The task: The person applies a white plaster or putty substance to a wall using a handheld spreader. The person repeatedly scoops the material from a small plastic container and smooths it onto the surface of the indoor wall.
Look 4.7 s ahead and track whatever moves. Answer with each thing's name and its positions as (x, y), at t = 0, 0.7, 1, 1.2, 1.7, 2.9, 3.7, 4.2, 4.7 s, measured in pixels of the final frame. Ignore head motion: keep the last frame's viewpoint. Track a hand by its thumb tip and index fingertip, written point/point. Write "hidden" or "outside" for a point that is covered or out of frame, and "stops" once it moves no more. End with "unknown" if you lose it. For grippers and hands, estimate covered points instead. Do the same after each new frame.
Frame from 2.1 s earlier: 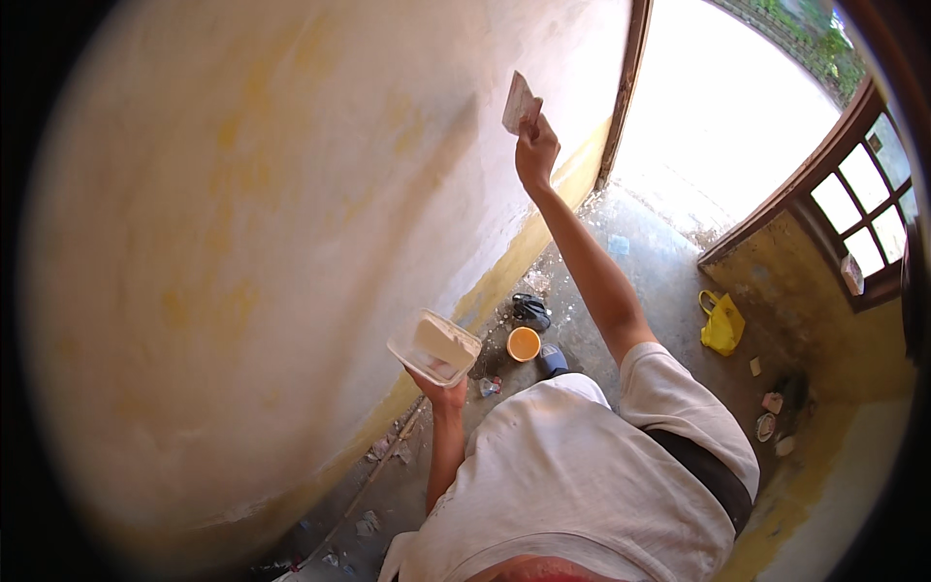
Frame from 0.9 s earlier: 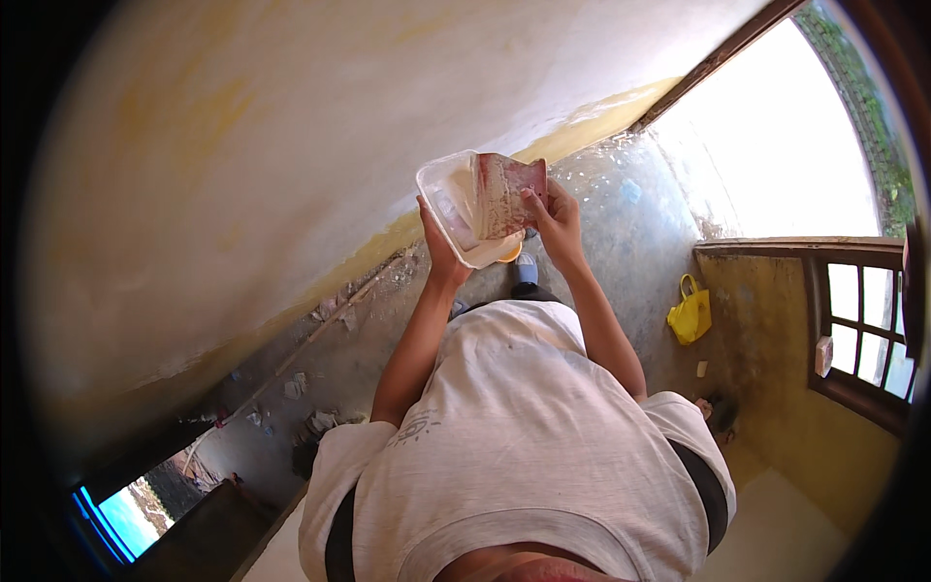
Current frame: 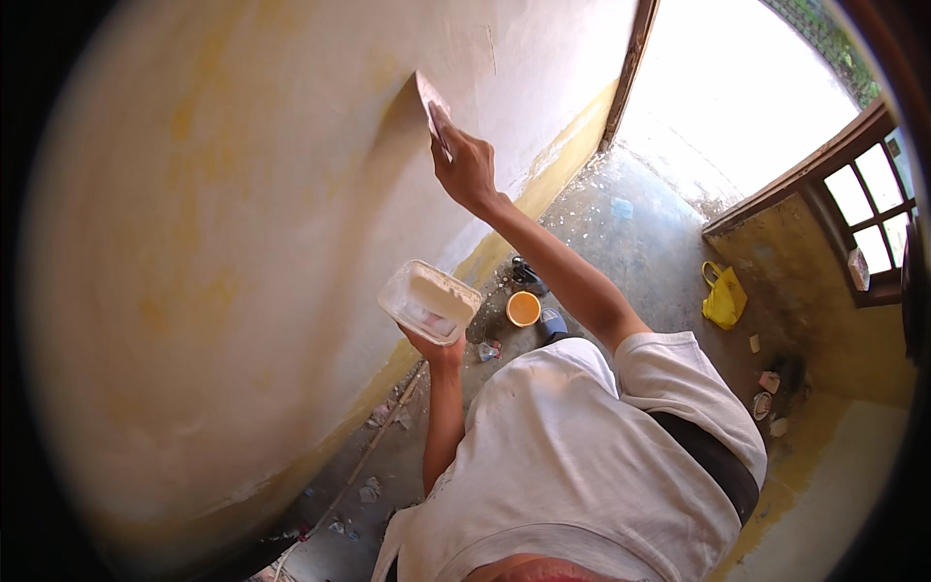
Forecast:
white plastic putty container: (431, 301) (428, 308) (430, 306) (430, 309) (427, 315) (431, 312) (468, 300) (490, 257) (455, 290)
flat reddish putty spreader: (432, 105) (450, 127) (465, 63) (455, 129) (416, 133) (436, 218) (508, 259) (535, 189) (444, 161)
left hand: (398, 311)/(413, 286) (398, 318)/(414, 295) (400, 316)/(416, 292) (401, 318)/(417, 294) (400, 324)/(416, 301) (395, 318)/(409, 293) (435, 297)/(464, 271) (497, 269)/(466, 242) (425, 300)/(439, 278)
right hand: (436, 139)/(434, 103) (461, 150)/(457, 125) (455, 96)/(464, 63) (467, 151)/(463, 132) (433, 159)/(424, 135) (453, 223)/(459, 225) (521, 259)/(523, 263) (552, 202)/(550, 194) (452, 186)/(449, 156)

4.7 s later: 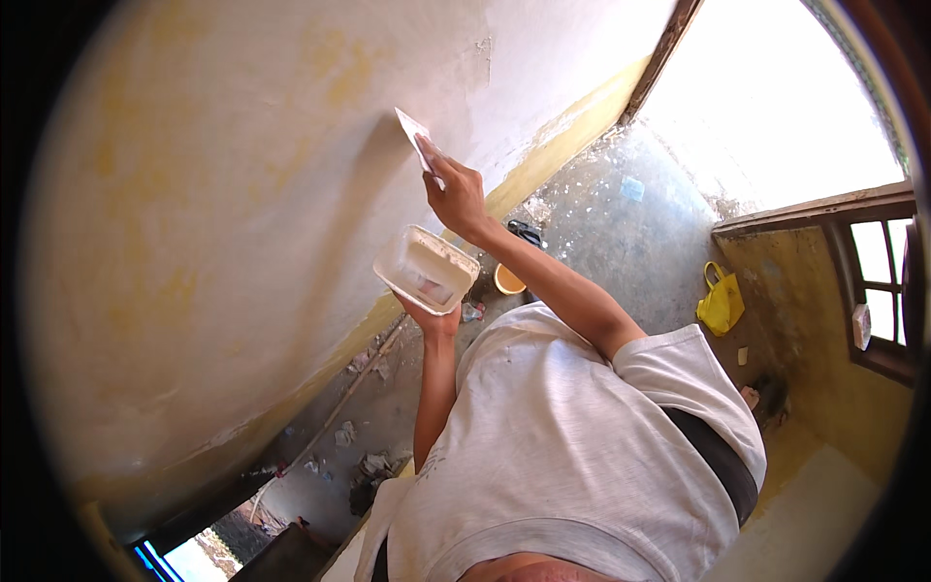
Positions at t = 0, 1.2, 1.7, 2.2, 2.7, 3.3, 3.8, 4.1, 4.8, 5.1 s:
white plastic putty container: (426, 269) (427, 281) (424, 293) (411, 297) (405, 299) (404, 299) (405, 300) (407, 302) (430, 291) (452, 276)
flat reddish putty spreader: (416, 138) (472, 137) (399, 151) (437, 129) (490, 99) (467, 111) (499, 91) (408, 186) (465, 252) (470, 253)
left hand: (393, 278)/(411, 254) (398, 291)/(414, 267) (395, 299)/(410, 276) (381, 300)/(400, 279) (377, 299)/(395, 279) (376, 300)/(394, 281) (376, 306)/(393, 283) (380, 310)/(397, 285) (385, 300)/(408, 268) (411, 278)/(440, 246)
right hand: (423, 166)/(420, 134) (471, 161)/(468, 142) (414, 170)/(411, 137) (425, 161)/(434, 126) (477, 118)/(482, 105) (457, 134)/(463, 111) (492, 112)/(500, 93) (425, 210)/(422, 184) (480, 242)/(496, 247) (483, 252)/(496, 254)

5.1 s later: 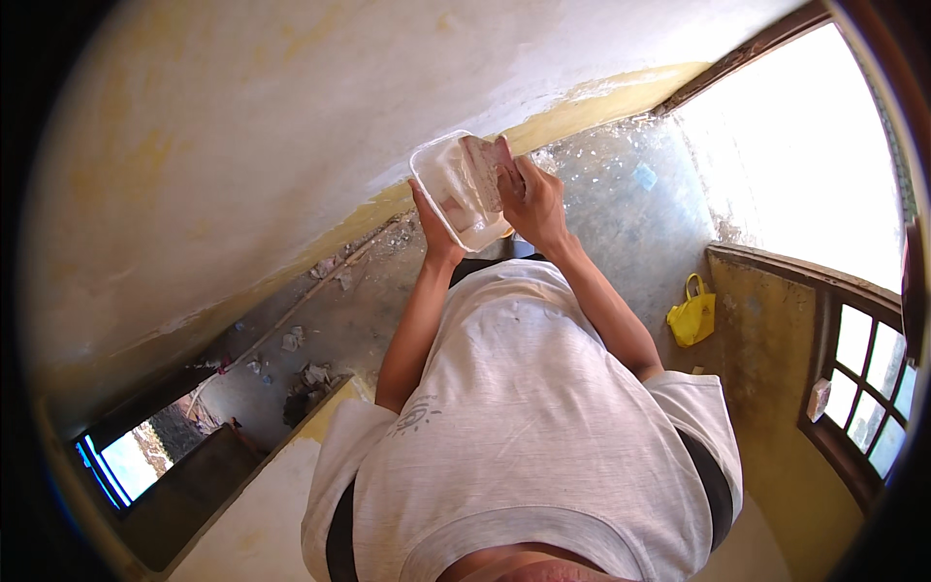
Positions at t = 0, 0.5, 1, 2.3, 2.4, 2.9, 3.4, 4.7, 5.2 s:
white plastic putty container: (458, 191) (480, 183) (477, 176) (371, 217) (371, 217) (371, 217) (370, 219) (363, 223) (363, 222)
flat reddish putty spreader: (487, 170) (520, 169) (528, 158) (548, 92) (560, 68) (501, 107) (497, 119) (542, 102) (490, 133)
left hand: (414, 179)/(454, 155) (431, 166)/(485, 149) (436, 175)/(482, 145) (343, 215)/(365, 197) (344, 216)/(365, 199) (343, 215)/(366, 199) (343, 217)/(366, 201) (339, 222)/(359, 207) (338, 219)/(360, 205)
right hand: (502, 172)/(514, 180) (532, 174)/(544, 183) (544, 170)/(544, 169) (545, 107)/(555, 101) (552, 84)/(561, 77) (496, 120)/(498, 120) (498, 135)/(502, 127) (528, 115)/(531, 113) (484, 147)/(489, 137)

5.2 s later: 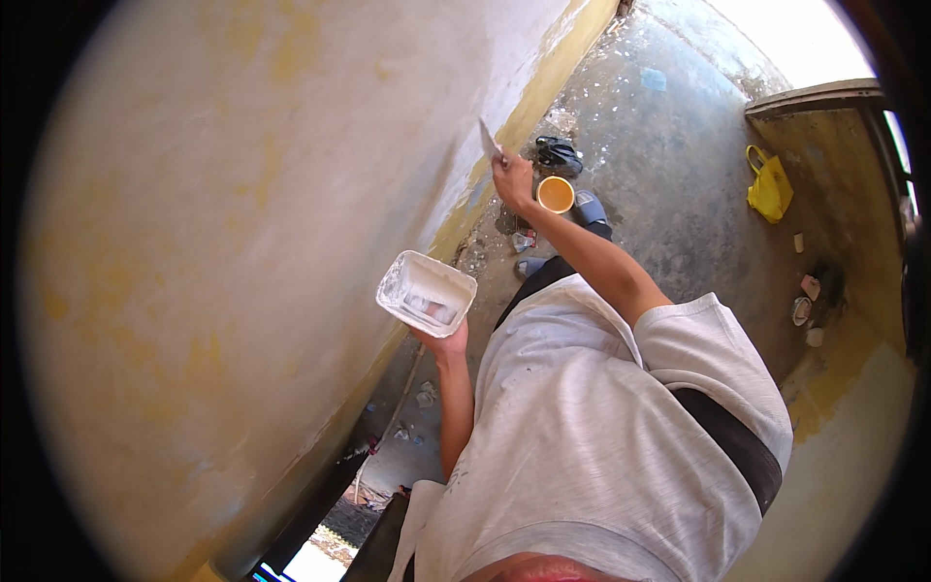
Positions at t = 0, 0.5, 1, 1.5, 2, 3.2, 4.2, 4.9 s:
white plastic putty container: (426, 294) (424, 299) (426, 296) (467, 243) (477, 223) (443, 328) stops
flat reddish putty spreader: (490, 141) (457, 159) (460, 114) (478, 230) (529, 198) (531, 132) (482, 119) (485, 133)
left hand: (403, 304)/(414, 280) (404, 310)/(415, 287) (401, 305)/(413, 279) (423, 250)/(446, 219) (474, 243)/(485, 191) (425, 338)/(436, 314) (422, 335)/(433, 311) (419, 332)/(432, 307)
right hand: (493, 158)/(491, 145) (465, 170)/(466, 155) (456, 133)/(459, 133) (493, 224)/(498, 215) (548, 208)/(547, 193) (532, 145)/(532, 137) (486, 134)/(486, 127) (490, 149)/(489, 137)

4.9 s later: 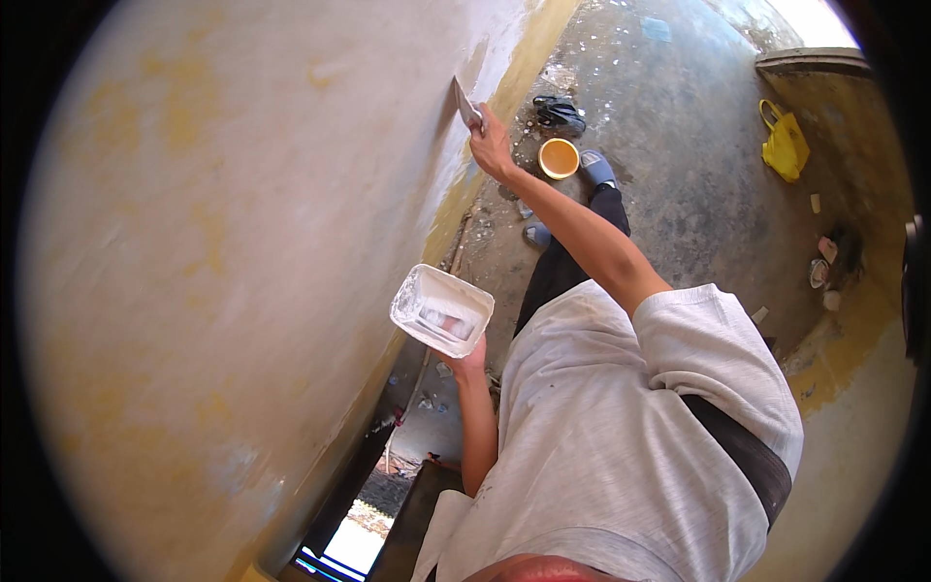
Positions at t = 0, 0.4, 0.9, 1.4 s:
flat reddish putty spreader: (467, 105) (518, 62) (522, 86) (463, 115)
right hand: (474, 121)/(472, 108) (506, 72)/(508, 71) (526, 104)/(524, 96) (475, 129)/(472, 111)

